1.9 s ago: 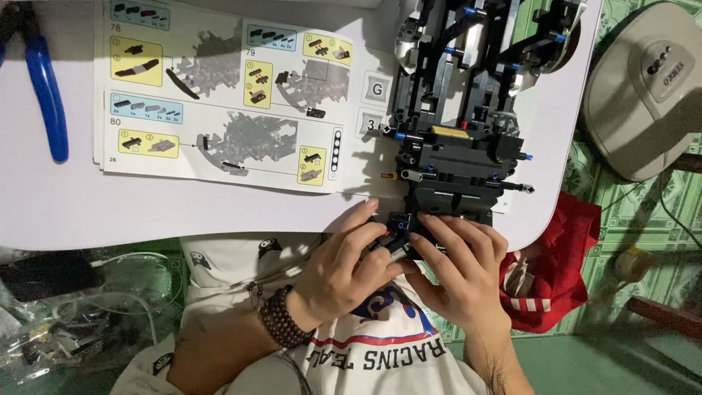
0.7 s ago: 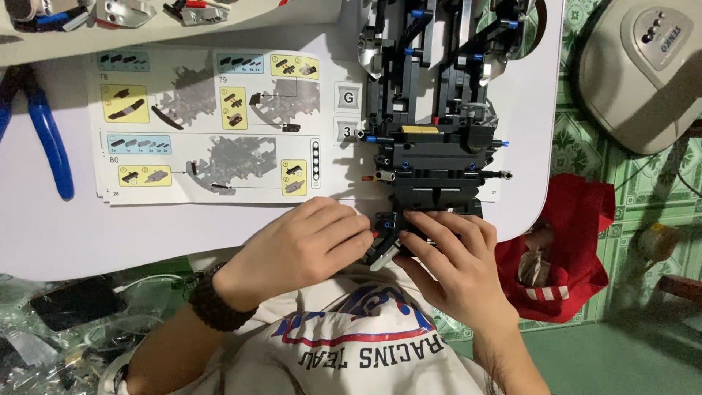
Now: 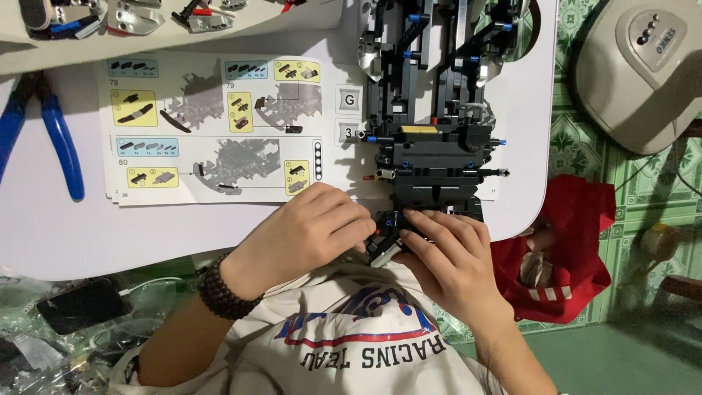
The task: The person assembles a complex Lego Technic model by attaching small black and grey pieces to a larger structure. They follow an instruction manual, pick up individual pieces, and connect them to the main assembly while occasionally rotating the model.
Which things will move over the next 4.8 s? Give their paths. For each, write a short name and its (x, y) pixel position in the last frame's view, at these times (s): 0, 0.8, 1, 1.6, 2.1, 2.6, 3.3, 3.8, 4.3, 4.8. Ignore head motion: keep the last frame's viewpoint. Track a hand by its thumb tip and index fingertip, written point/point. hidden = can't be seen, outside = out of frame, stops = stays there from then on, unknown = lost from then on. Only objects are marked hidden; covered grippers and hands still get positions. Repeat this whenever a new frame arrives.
left hand: (368, 232)/(369, 227) (370, 240)/(372, 224) (368, 235)/(371, 222) (362, 248)/(373, 213) (371, 238)/(362, 218) (352, 239)/(361, 227) (361, 227)/(357, 212) (358, 226)/(361, 219) (369, 211)/(359, 208) (356, 232)/(374, 201)
right hand: (395, 251)/(404, 234) (396, 256)/(406, 230) (397, 253)/(408, 233) (388, 258)/(406, 240) (398, 250)/(404, 217) (396, 255)/(404, 218) (390, 254)/(397, 229) (394, 251)/(402, 227) (396, 247)/(403, 223) (406, 264)/(410, 234)

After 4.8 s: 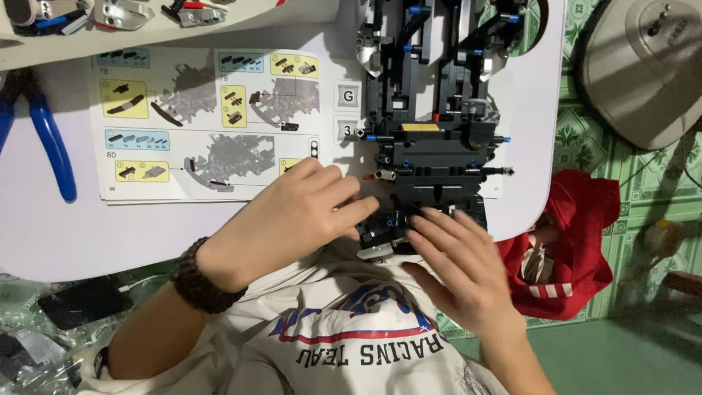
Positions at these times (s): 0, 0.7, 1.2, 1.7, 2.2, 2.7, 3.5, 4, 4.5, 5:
black Lego Technic car model: (433, 121) (426, 112) (433, 103) (430, 113) (431, 118) stops
left hand: (353, 233)/(372, 201) (387, 263)/(370, 210) (382, 264)/(362, 216) (389, 271)/(357, 224) (201, 243)/(206, 228) (124, 223)/(130, 213) (158, 239)/(167, 233) (193, 258)/(203, 256) (382, 289)/(350, 214) (366, 265)/(360, 219)
right hand: (403, 265)/(408, 235) (463, 252)/(479, 251) (452, 251)/(472, 249) (457, 249)/(479, 247) (494, 234)/(492, 226) (488, 233)/(491, 224) (496, 227)/(496, 225) (496, 236)/(496, 233) (405, 269)/(424, 254) (389, 261)/(400, 244)

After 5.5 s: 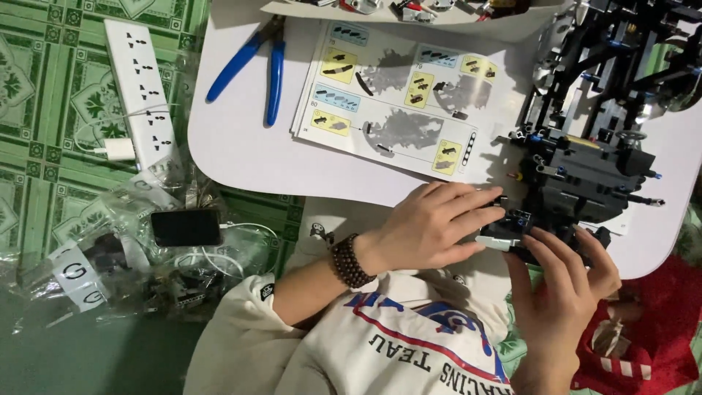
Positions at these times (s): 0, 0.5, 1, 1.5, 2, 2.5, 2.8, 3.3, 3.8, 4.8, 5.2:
left hand: (485, 248)/(501, 211) (480, 233)/(503, 216) (493, 249)/(515, 203) (487, 242)/(509, 202) (482, 230)/(506, 207) (481, 223)/(504, 208) (486, 218)/(517, 197) (482, 206)/(511, 192) (498, 232)/(503, 202) (538, 257)/(543, 245) (533, 250)/(534, 249)
right hand: (512, 251)/(527, 238) (511, 248)/(521, 241) (530, 254)/(539, 243) (536, 259)/(547, 252) (517, 244)/(527, 243) (516, 247)/(519, 249) (512, 246)/(516, 241) (519, 247)/(510, 240) (594, 262)/(623, 248) (570, 273)/(598, 257) (579, 272)/(620, 244)

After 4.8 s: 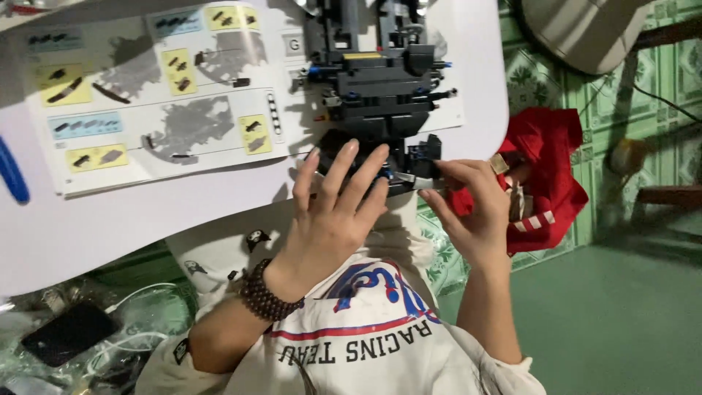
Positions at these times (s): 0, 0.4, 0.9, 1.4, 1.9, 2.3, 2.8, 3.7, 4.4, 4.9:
left hand: (387, 194)/(381, 182) (381, 188)/(381, 188) (380, 191)/(382, 188) (384, 213)/(384, 195) (350, 202)/(352, 210) (347, 208)/(349, 217) (349, 206)/(346, 216) (352, 202)/(349, 210) (350, 206)/(356, 211) (356, 202)/(350, 211)
right hand: (424, 191)/(438, 165) (431, 185)/(446, 145) (452, 155)/(458, 137) (432, 181)/(452, 147) (451, 154)/(451, 142) (447, 176)/(444, 146) (441, 177)/(445, 147) (455, 175)/(467, 148) (446, 174)/(448, 151) (451, 173)/(451, 141)

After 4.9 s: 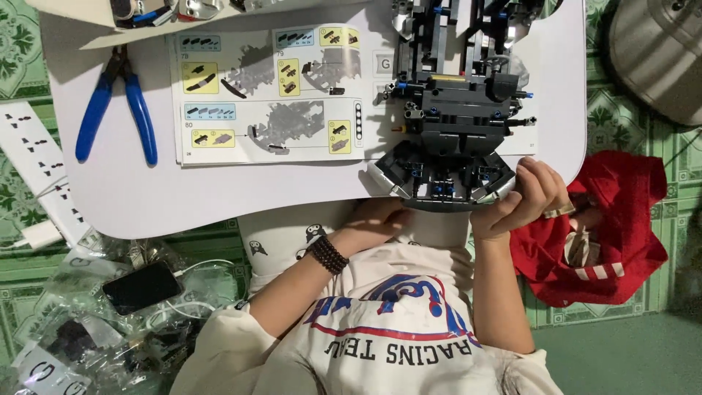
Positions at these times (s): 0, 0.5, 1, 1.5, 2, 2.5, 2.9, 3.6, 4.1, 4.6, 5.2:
left hand: (410, 215)/(402, 223) (407, 213)/(403, 222) (402, 218)/(407, 225) (405, 221)/(408, 225) (406, 218)/(406, 225) (406, 220)/(409, 225) (404, 220)/(408, 225) (421, 267)/(444, 263) (415, 270)/(439, 247) (409, 280)/(433, 252) (406, 279)/(428, 253)
right hand: (516, 196)/(519, 166) (517, 198)/(518, 171) (512, 198)/(511, 174) (516, 195)/(524, 177) (514, 198)/(514, 178) (515, 198)/(513, 178) (515, 197)/(514, 179) (423, 313)/(396, 318) (413, 313)/(391, 317) (418, 327)/(392, 326) (423, 329)/(390, 322)

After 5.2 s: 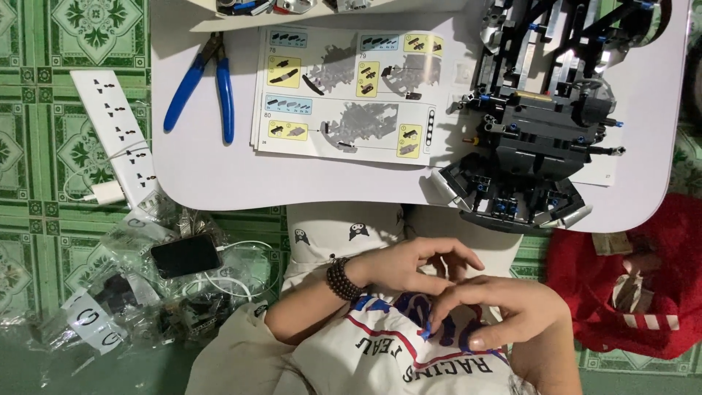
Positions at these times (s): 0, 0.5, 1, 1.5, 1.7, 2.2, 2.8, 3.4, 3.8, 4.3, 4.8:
left hand: (454, 290)/(480, 267) (453, 294)/(490, 277) (454, 304)/(492, 277) (452, 297)/(492, 273) (448, 286)/(480, 266) (458, 282)/(489, 268) (458, 298)/(496, 274) (363, 195)/(353, 166) (371, 202)/(347, 162) (380, 206)/(357, 156) (407, 210)/(396, 176)
right hand: (472, 341)/(435, 328) (478, 352)/(434, 334) (482, 354)/(436, 339) (485, 356)/(439, 337) (489, 346)/(444, 328) (502, 350)/(454, 329) (490, 356)/(447, 334) (463, 326)/(428, 308) (454, 318)/(425, 298) (480, 313)/(452, 286) (594, 227)/(600, 215)

